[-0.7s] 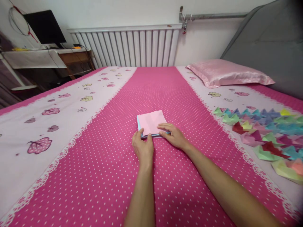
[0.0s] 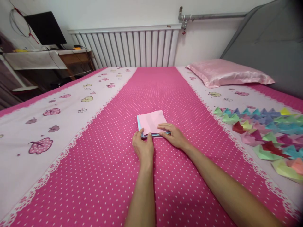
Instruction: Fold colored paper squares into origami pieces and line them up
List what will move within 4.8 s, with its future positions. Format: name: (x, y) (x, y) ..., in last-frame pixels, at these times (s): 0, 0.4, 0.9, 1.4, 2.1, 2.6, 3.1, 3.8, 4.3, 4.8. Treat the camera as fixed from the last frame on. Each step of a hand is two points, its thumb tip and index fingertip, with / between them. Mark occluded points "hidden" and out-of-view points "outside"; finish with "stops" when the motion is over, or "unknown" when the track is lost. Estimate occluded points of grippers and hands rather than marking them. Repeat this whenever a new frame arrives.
pink paper square: (152, 122) (153, 122) (153, 122) (153, 121) (189, 135) (209, 155) (199, 149) (203, 155) (205, 154) (204, 157)
left hand: (149, 133)/(144, 129) (148, 133)/(143, 129) (149, 133)/(144, 129) (151, 134)/(144, 127) (153, 131)/(146, 124) (201, 148)/(202, 135) (200, 158)/(198, 143) (187, 146)/(171, 136) (203, 155)/(204, 138) (190, 138)/(188, 127)
right hand: (160, 133)/(156, 127) (160, 132)/(156, 128) (161, 130)/(158, 129) (164, 128)/(160, 127) (212, 145)/(204, 137) (223, 162)/(216, 141) (194, 150)/(191, 137) (214, 135)/(213, 126) (237, 133)/(217, 127) (213, 146)/(208, 137)

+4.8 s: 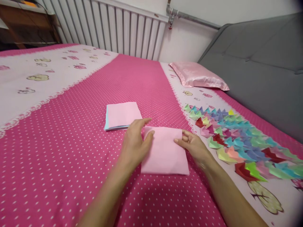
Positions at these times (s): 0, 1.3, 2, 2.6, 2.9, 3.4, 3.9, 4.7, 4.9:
pink paper square: (164, 151) (168, 145) (161, 148) (166, 150) (167, 150) (168, 149) (168, 139) (163, 138) (161, 139)
left hand: (153, 132)/(154, 121) (163, 154)/(163, 137) (163, 149)/(157, 135) (152, 144)/(157, 138) (146, 152)/(158, 146) (153, 152)/(158, 147) (153, 141)/(151, 146) (163, 151)/(161, 137) (164, 151)/(156, 135)
right hand: (174, 140)/(172, 132) (155, 151)/(155, 133) (160, 144)/(164, 131) (175, 135)/(175, 125) (178, 135)/(176, 129) (175, 136)/(174, 132) (177, 135)/(175, 131) (160, 150)/(160, 133) (161, 150)/(161, 132)

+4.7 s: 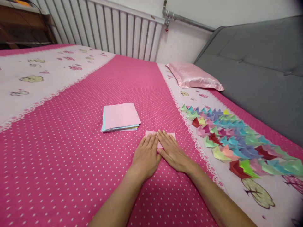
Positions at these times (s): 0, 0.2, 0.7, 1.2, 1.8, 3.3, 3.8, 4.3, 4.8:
pink paper square: (160, 139) (158, 140) (159, 140) (162, 139) (164, 136) (156, 130) (153, 127) (166, 132) (159, 131)
left hand: (161, 151)/(158, 138) (161, 151)/(154, 136) (162, 152)/(149, 134) (157, 145)/(146, 131) (167, 138)/(171, 143) (165, 138)/(164, 135) (160, 134)/(158, 133) (170, 145)/(174, 138) (146, 129)/(154, 123)
right hand: (158, 151)/(157, 133) (158, 151)/(158, 133) (163, 152)/(165, 132) (173, 147)/(169, 127) (178, 137)/(174, 135) (168, 139)/(169, 133) (170, 136)/(170, 130) (172, 136)/(172, 129) (170, 137)/(176, 121)

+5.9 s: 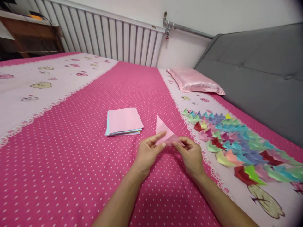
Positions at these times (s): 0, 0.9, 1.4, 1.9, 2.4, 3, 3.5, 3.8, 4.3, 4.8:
pink paper square: (164, 133) (166, 183) outside outside outside outside outside outside hidden outside
left hand: (169, 144)/(165, 132) (171, 199)/(161, 173) outside outside outside outside outside unknown
right hand: (173, 142)/(175, 141) (180, 179)/(181, 165) outside/(186, 210) outside outside outside/(174, 225) outside unknown

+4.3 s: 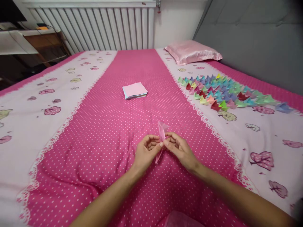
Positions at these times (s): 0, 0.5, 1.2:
pink paper square: (161, 137) (162, 145) (161, 147)
right hand: (164, 142)/(161, 136) (169, 136)/(175, 122) (162, 144)/(160, 130)

